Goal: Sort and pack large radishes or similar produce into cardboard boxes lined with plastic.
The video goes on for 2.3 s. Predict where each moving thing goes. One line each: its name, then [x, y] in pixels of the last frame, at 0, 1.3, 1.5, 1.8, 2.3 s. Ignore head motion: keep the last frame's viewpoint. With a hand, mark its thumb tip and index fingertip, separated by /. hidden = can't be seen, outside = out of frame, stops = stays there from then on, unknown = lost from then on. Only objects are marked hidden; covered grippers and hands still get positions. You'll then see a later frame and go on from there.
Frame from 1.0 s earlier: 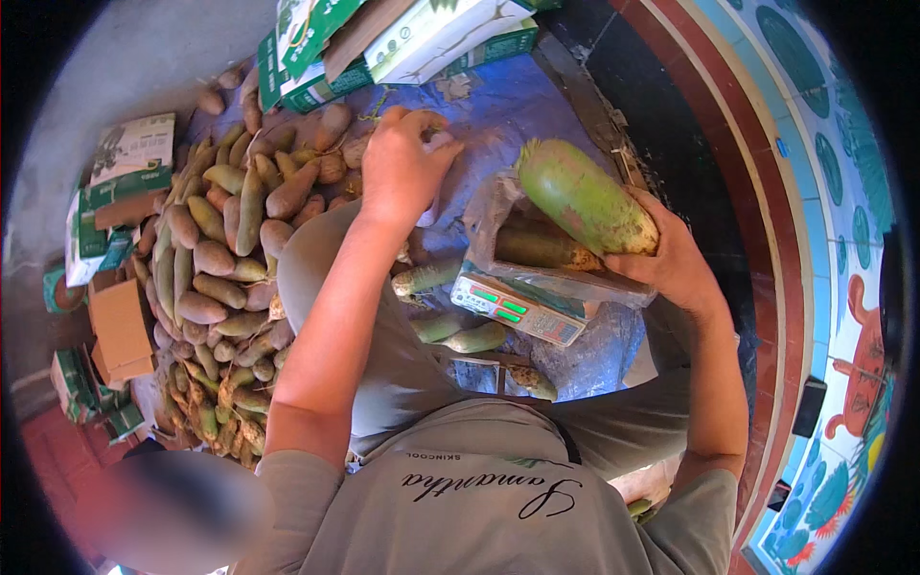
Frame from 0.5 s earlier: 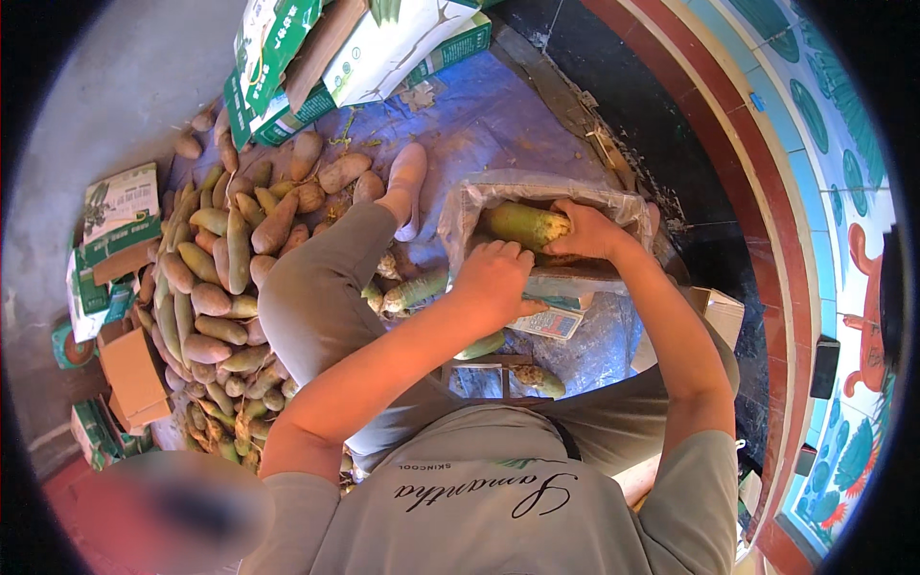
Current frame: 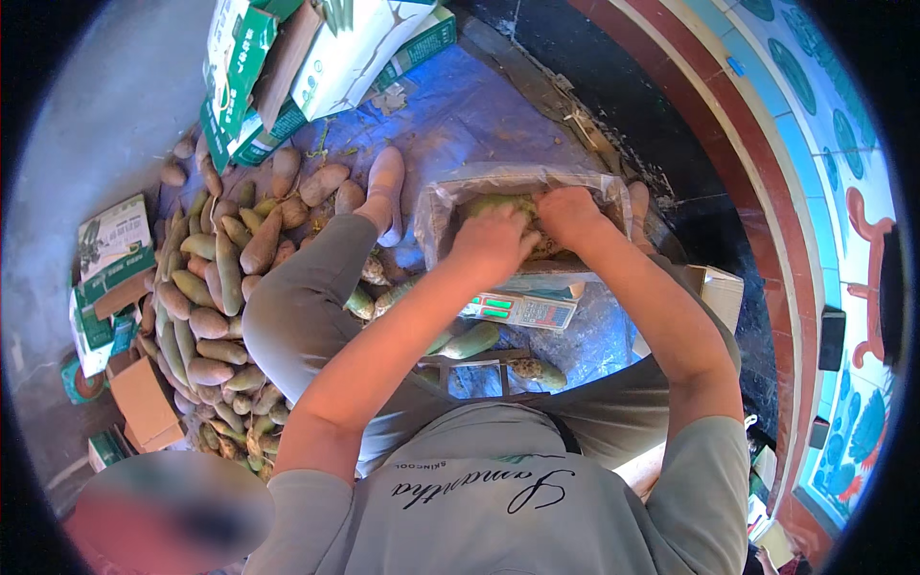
left hand: [531, 250]/[517, 231] [490, 217]/[498, 189] [465, 188]/[465, 157] [320, 167]/[318, 140] [204, 298]/[208, 286]
right hand: [547, 222]/[550, 208] [574, 221]/[572, 216] [577, 191]/[576, 177] [657, 193]/[655, 183] [682, 246]/[672, 248]

